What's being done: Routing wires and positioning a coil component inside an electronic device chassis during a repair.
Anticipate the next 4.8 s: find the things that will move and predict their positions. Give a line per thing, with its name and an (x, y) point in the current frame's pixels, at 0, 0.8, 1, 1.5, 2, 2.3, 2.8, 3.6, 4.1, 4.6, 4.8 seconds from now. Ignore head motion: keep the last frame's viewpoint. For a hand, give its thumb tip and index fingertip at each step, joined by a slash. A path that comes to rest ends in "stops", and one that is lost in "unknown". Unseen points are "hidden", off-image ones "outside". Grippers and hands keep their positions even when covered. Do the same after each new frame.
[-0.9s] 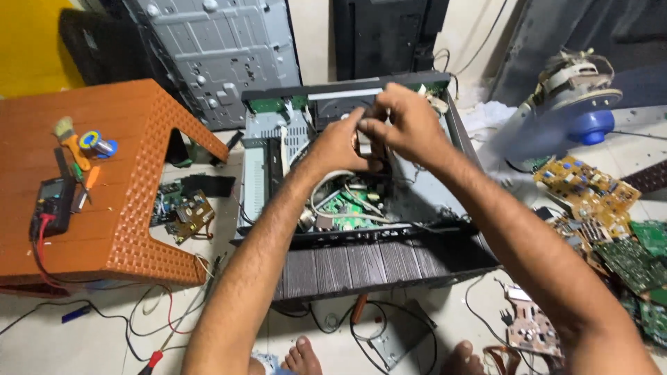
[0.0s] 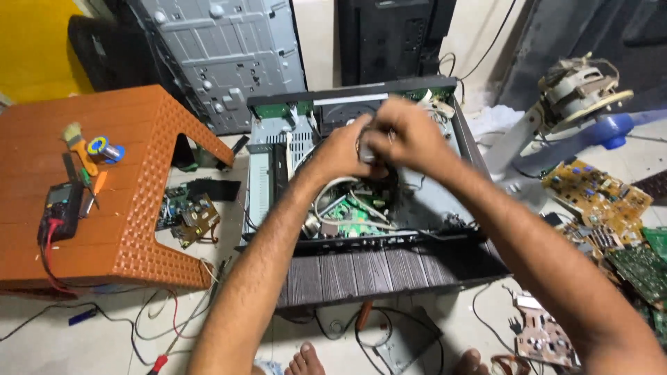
right hand: (369, 139)/(385, 135) (369, 141)/(380, 133) (372, 137)/(379, 130) (375, 139)/(381, 135) (365, 143)/(369, 140) (365, 143)/(367, 138) (364, 146)/(365, 140) (371, 144)/(372, 134) (373, 137)/(375, 129) (368, 137)/(369, 130) (371, 143)/(373, 134)

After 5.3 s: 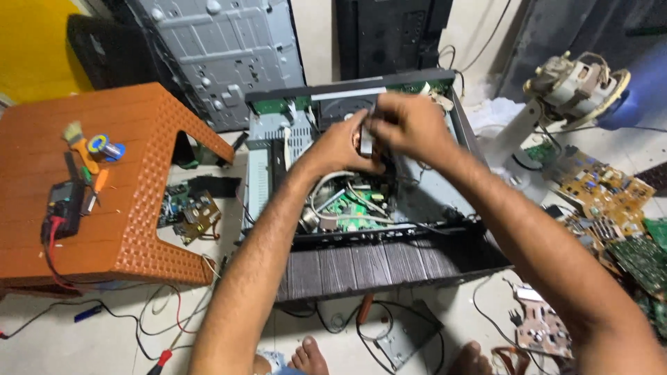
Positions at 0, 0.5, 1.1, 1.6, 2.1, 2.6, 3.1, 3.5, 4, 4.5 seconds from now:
left hand: (386, 172)/(374, 122) (383, 175)/(372, 116) (376, 166)/(375, 123) (380, 169)/(376, 121) (374, 162)/(374, 123) (381, 171)/(376, 120) (378, 169)/(373, 120) (378, 168)/(376, 119) (383, 172)/(373, 119) (374, 169)/(380, 124)
right hand: (369, 133)/(375, 128) (367, 130)/(373, 128) (361, 146)/(366, 142) (365, 145)/(368, 141) (358, 146)/(359, 138) (372, 137)/(371, 131) (369, 139)/(367, 131) (364, 144)/(362, 136) (365, 143)/(364, 135) (367, 143)/(370, 142)

